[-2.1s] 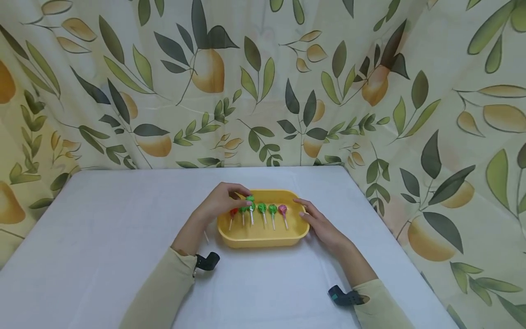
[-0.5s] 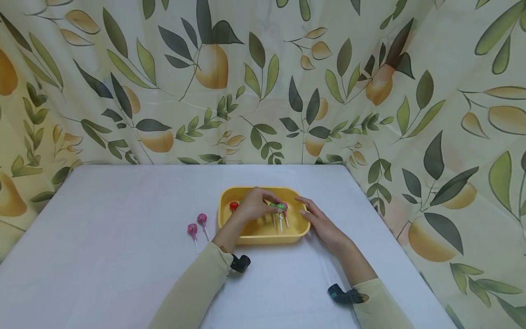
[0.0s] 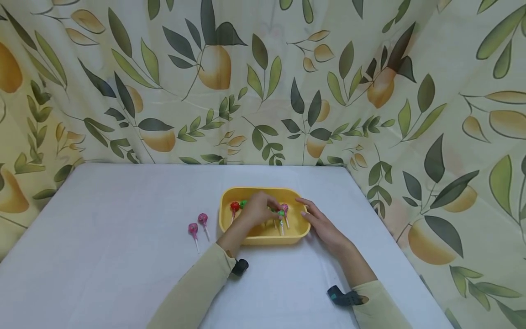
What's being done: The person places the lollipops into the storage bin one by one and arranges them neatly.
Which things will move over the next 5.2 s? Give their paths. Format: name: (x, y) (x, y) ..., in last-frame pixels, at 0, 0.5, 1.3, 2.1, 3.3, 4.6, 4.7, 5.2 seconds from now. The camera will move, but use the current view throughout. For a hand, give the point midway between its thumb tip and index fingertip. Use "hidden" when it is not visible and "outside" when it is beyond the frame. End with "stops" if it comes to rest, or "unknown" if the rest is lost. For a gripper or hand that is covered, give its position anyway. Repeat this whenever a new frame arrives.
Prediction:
left hand: (291, 214) (290, 215) (290, 219) (289, 218) (287, 211) (266, 204) (265, 204) (257, 205)

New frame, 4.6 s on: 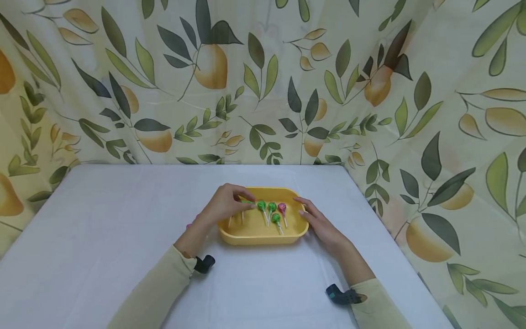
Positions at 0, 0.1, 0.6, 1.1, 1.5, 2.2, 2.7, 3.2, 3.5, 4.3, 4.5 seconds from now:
left hand: (264, 203) (263, 203) (255, 205) (244, 207) (232, 206) (210, 211) (204, 215) (203, 221) (203, 224) stops

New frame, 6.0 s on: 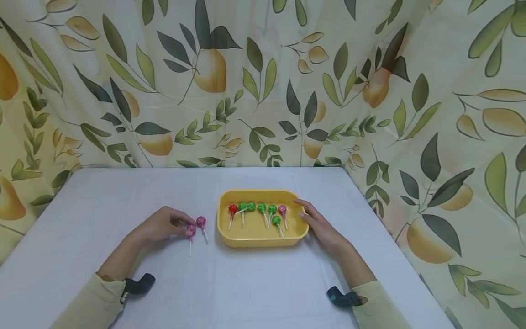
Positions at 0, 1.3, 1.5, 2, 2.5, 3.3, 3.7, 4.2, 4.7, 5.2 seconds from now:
pink lollipop: (192, 232) (195, 218) (197, 215) (203, 210) (210, 208) (237, 205) (245, 208) (255, 209) (263, 213) (269, 217)
left hand: (204, 229) (206, 214) (208, 212) (214, 208) (220, 205) (248, 203) (256, 206) (267, 208) (274, 212) (280, 214)

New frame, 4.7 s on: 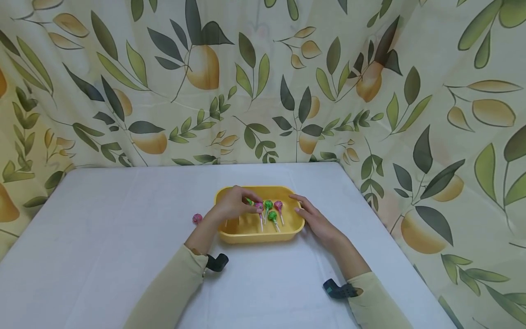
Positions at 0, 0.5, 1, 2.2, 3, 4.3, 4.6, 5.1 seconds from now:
pink lollipop: (259, 208) (265, 212) (263, 214) stops

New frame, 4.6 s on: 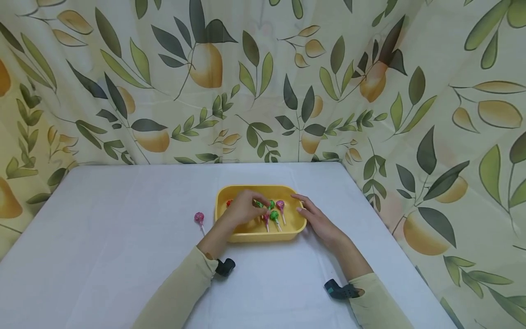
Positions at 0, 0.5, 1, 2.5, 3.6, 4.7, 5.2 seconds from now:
left hand: (278, 209) (268, 204) (254, 200) (207, 207) (212, 216) stops

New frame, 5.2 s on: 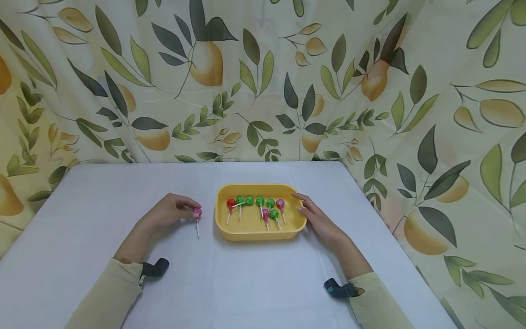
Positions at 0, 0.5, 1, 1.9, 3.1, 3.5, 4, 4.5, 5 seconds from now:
pink lollipop: (197, 214) (196, 205) (207, 197) (235, 196) (250, 206) (254, 208) (257, 211) stops
left hand: (210, 212) (207, 202) (219, 194) (247, 195) (262, 205) (265, 207) (268, 208) stops

